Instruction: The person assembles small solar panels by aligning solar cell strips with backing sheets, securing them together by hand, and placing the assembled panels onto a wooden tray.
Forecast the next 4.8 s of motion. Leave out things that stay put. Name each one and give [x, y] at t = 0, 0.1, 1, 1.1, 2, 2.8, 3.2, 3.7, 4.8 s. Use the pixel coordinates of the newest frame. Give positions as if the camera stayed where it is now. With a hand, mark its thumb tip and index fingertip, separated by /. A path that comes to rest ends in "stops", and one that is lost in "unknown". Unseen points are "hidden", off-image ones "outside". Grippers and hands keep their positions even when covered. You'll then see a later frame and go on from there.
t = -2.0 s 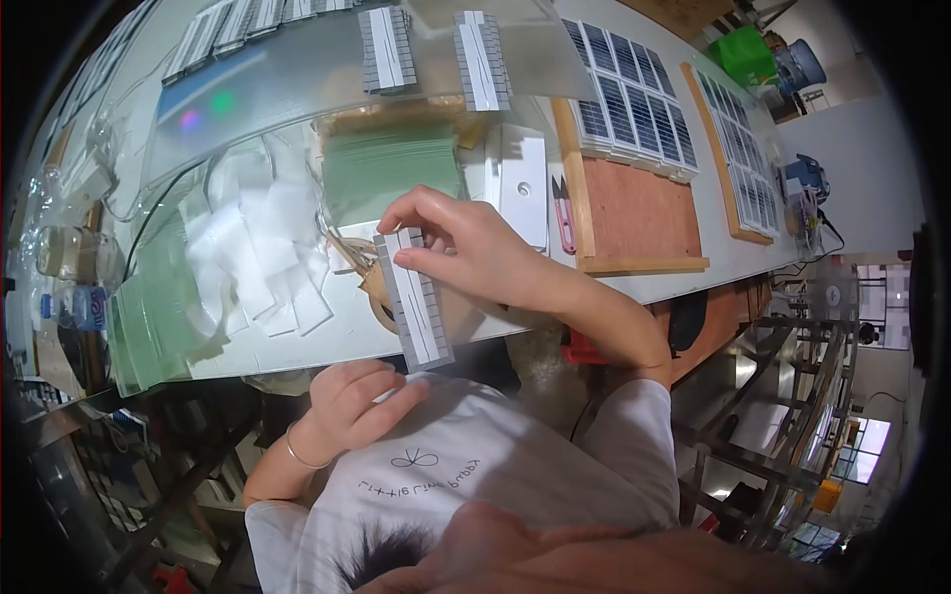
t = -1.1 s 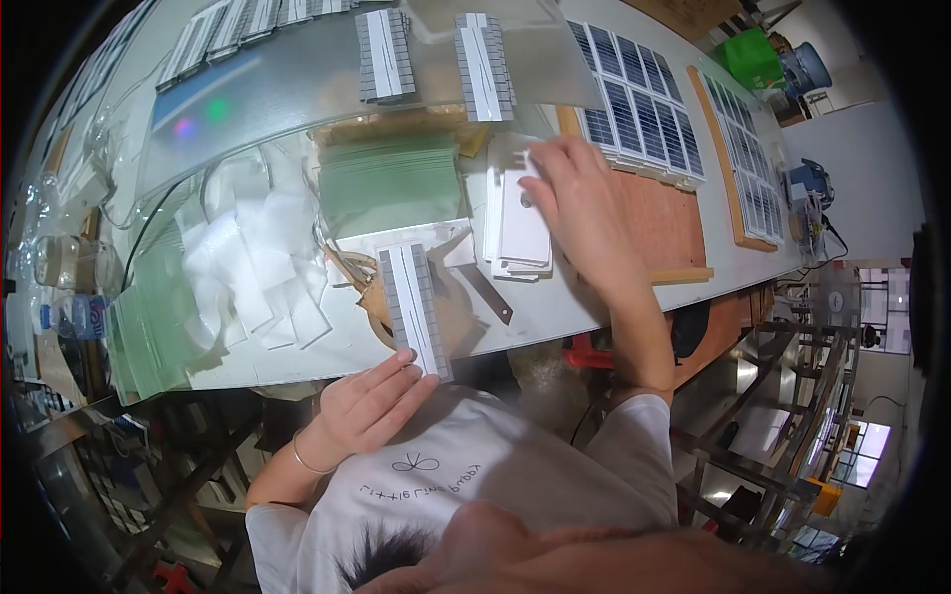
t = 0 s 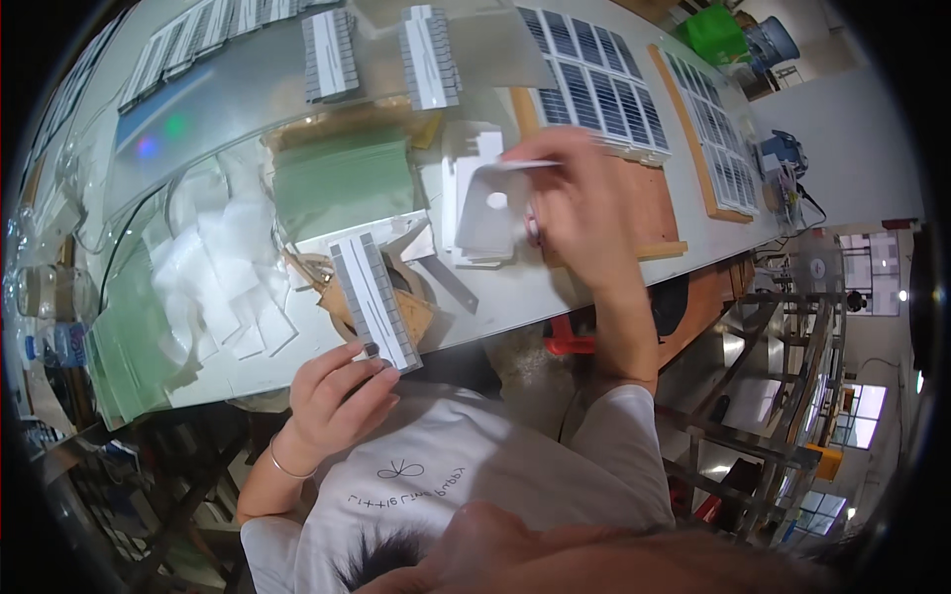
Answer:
solar cell strip: [374, 303] [369, 302] hidden hidden [341, 300] [353, 307] [359, 309] [375, 319] [569, 197]
white backing sheet with hole: [495, 202] [449, 286] [376, 308] [375, 308] hidden hidden hidden hidden hidden
left hand: [382, 386]/[392, 375] [370, 384]/[376, 392] [385, 383]/[392, 372] [387, 382]/[392, 371] [266, 327]/[269, 324] [277, 335]/[273, 334] [288, 338]/[282, 335] [314, 344]/[295, 305] [275, 337]/[271, 315]
right hand: [523, 192]/[507, 162] [480, 228]/[469, 186] [376, 278]/[361, 267] [379, 276]/[361, 267] [402, 282]/[408, 238] [417, 289]/[422, 243] [424, 287]/[427, 244] [428, 298]/[421, 262] [573, 202]/[582, 176]

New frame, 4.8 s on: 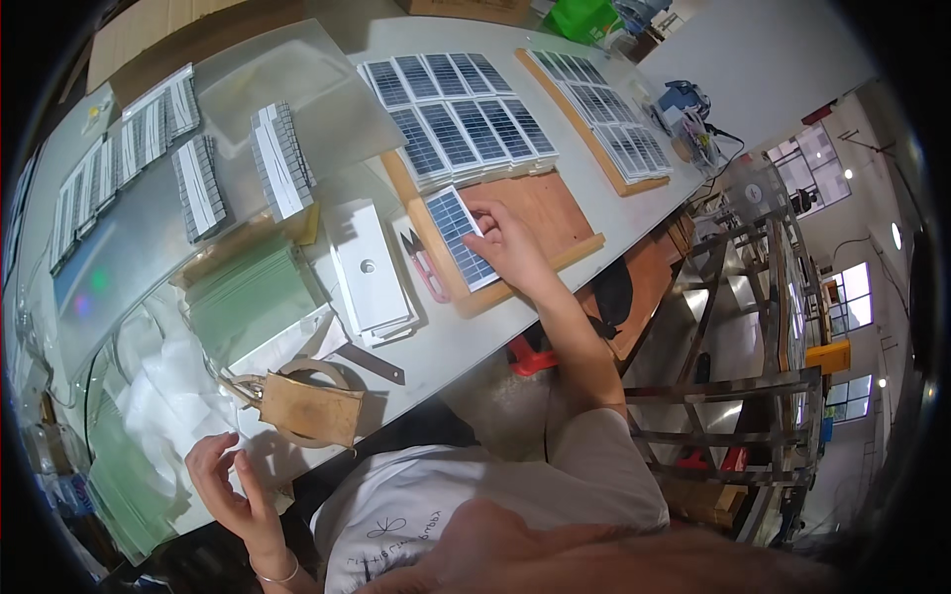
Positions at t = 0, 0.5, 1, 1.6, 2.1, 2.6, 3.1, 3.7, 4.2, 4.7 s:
solar cell strip: [462, 238] [431, 250] stops
translucent film sheet: hidden hidden [241, 474] [219, 465] [218, 455] [190, 374] [323, 453] [310, 408] stops
left hand: [238, 457]/[227, 439] [249, 458]/[235, 441] [237, 469]/[231, 462] [213, 465]/[220, 470] [235, 466]/[246, 464] [142, 522]/[134, 509] [275, 467]/[251, 456] [361, 469]/[360, 457] [352, 475]/[348, 467] [354, 481]/[354, 466]
right hand: [467, 240]/[469, 211] [360, 307]/[339, 271] [258, 298]/[212, 266] [302, 493]/[248, 446] [264, 503]/[242, 453] [192, 332]/[192, 325] [317, 426]/[310, 414] [281, 354]/[278, 344] [288, 352]/[285, 343] [293, 134]/[295, 92]

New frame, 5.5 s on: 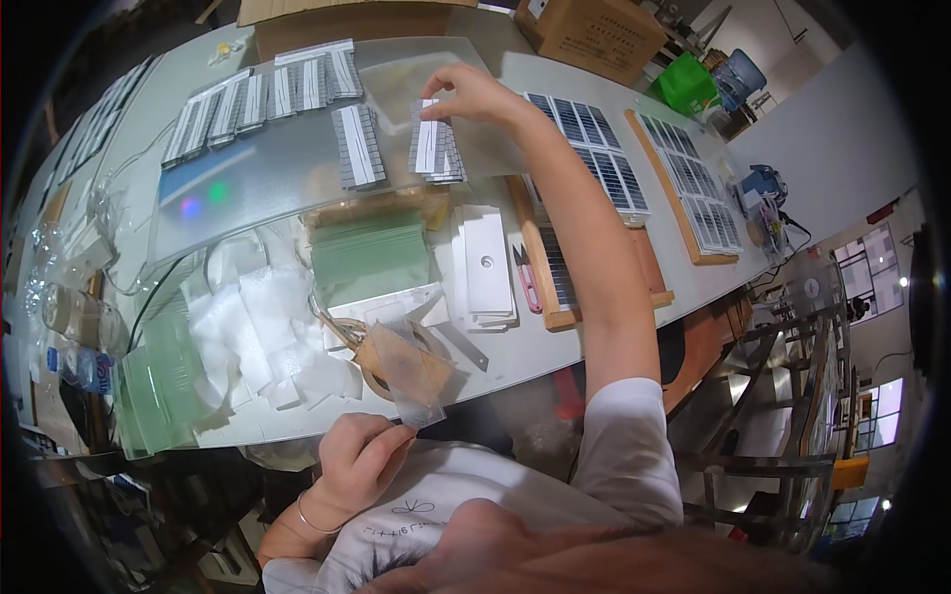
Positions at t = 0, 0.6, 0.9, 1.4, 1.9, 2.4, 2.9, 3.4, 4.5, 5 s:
translucent film sheet: [404, 371] [408, 396] [408, 396] [408, 396] [408, 396] [408, 396] [408, 396] hidden hidden hidden
solar cell strip: [431, 140] [416, 351] [388, 359] [249, 440] [184, 529] hidden hidden hidden hidden hidden
solar cell strip: hidden [427, 145] [427, 145] [427, 145] [459, 134] [458, 126] [464, 131] [408, 362] stops
left hand: [407, 438]/[408, 430] [403, 474]/[409, 466] [391, 437]/[344, 394] [246, 448]/[223, 436] [173, 532]/[159, 535] [108, 496]/[104, 519] [114, 504]/[105, 512] [307, 447]/[309, 449] [410, 430]/[422, 418] [409, 430]/[422, 419]
right hand: [421, 119]/[430, 98] [418, 299]/[401, 277] [396, 339]/[381, 317] [333, 402]/[295, 375] [456, 126]/[446, 95] [454, 102]/[453, 84] [466, 74]/[459, 44] [401, 330]/[384, 303] [409, 318]/[398, 299] [505, 238]/[503, 212]

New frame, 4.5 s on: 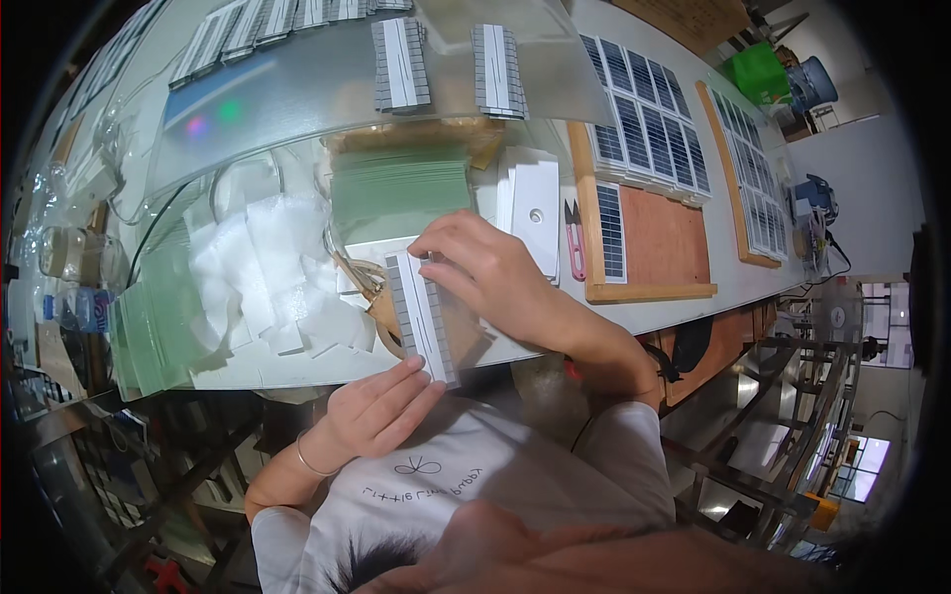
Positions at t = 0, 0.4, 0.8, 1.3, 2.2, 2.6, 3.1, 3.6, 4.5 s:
solar cell strip: [421, 318] [422, 318] [420, 320] [418, 319] [399, 322] [388, 323] [377, 316] stops
white backing sheet with hole: [536, 217] [536, 217] [536, 219] [502, 316] [423, 325] hidden hidden hidden hidden
left hand: [419, 394]/[435, 385] [418, 394]/[434, 387] [416, 397]/[432, 387] [409, 398]/[414, 397] [415, 392]/[424, 385] [324, 377]/[326, 365] [305, 337]/[304, 334] [305, 334]/[306, 336] [300, 330]/[302, 336]
right hand: [434, 271]/[424, 248] [556, 192]/[558, 161] [545, 183]/[549, 151] [523, 250]/[533, 208] [432, 275]/[418, 269] [464, 301]/[455, 276] [449, 297]/[463, 250] [448, 290]/[459, 245] [450, 294]/[466, 242]

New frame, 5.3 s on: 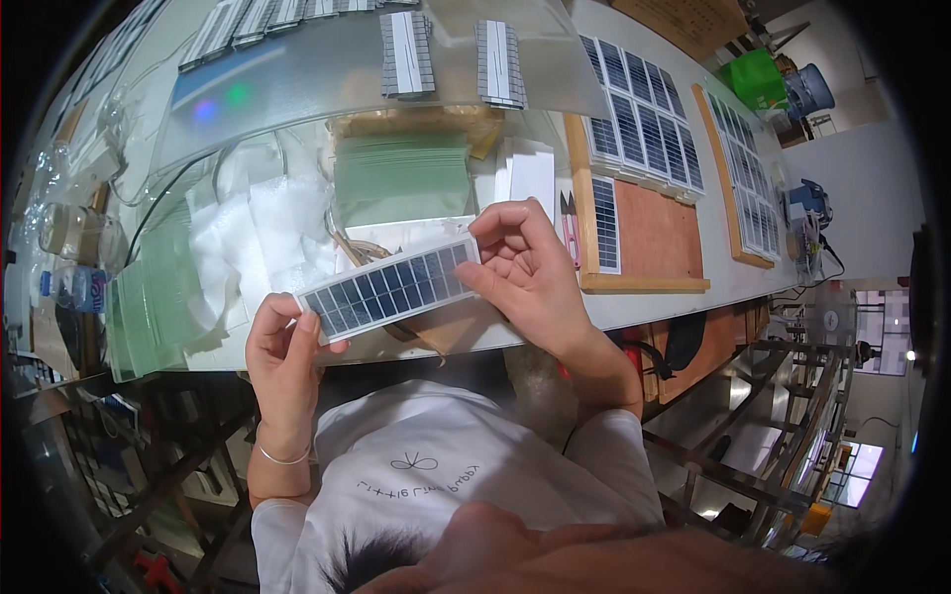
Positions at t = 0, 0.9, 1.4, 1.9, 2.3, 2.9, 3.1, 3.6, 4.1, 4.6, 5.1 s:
solar cell strip: [391, 290] [412, 318] [447, 374] [626, 220] [609, 213] stops
translucent film sheet: hidden hidden hidden hidden hidden hidden [458, 234] [423, 297] [421, 305] stops
left hand: [308, 314]/[305, 314] [350, 336]/[336, 303] [374, 386]/[327, 341] [305, 309]/[305, 285] [320, 335]/[310, 307] [298, 317]/[295, 310] [269, 305]/[264, 302] [251, 246]/[250, 237] [420, 378]/[428, 379] [423, 381]/[424, 369] [425, 378]/[430, 367]
right hand: [461, 277]/[474, 225] [473, 306]/[466, 292] [484, 373]/[468, 342] [614, 232]/[620, 219] [635, 216]/[641, 201] [429, 163]/[409, 130] [461, 222]/[422, 123] [430, 293]/[411, 248] [429, 270]/[425, 261] [427, 248]/[429, 236] [495, 82]/[509, 46]

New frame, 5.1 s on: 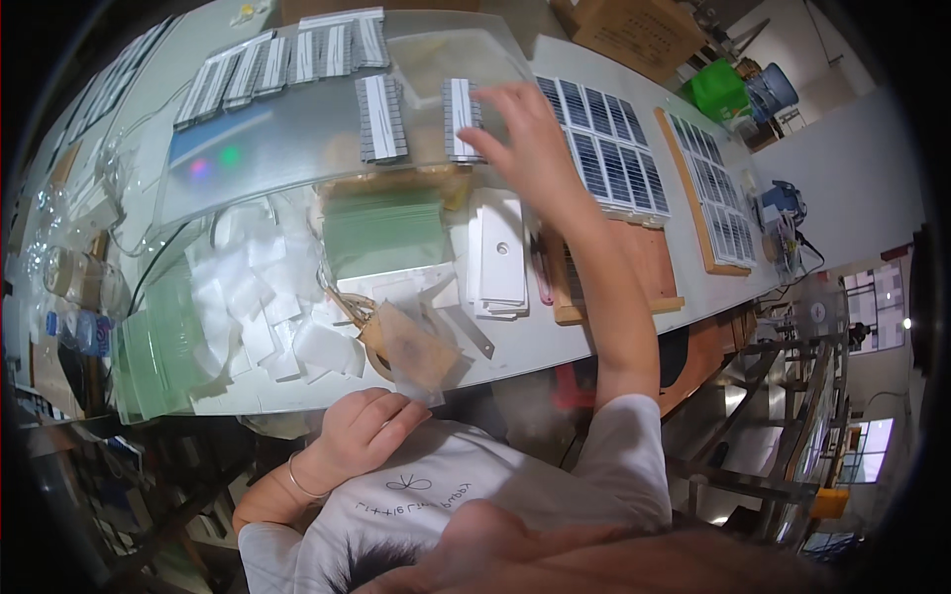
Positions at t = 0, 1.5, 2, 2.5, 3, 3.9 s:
solar cell strip: [462, 120] [411, 344] [409, 345] [408, 345] [405, 345] hidden
white backing sheet with hole: [502, 248] [502, 248] [503, 250] [503, 251] [479, 313] [409, 349]
right hand: [464, 140]/[475, 103] [416, 309]/[408, 277] [468, 264]/[463, 227] [516, 225]/[517, 194] [514, 261]/[511, 225] [412, 314]/[402, 307]

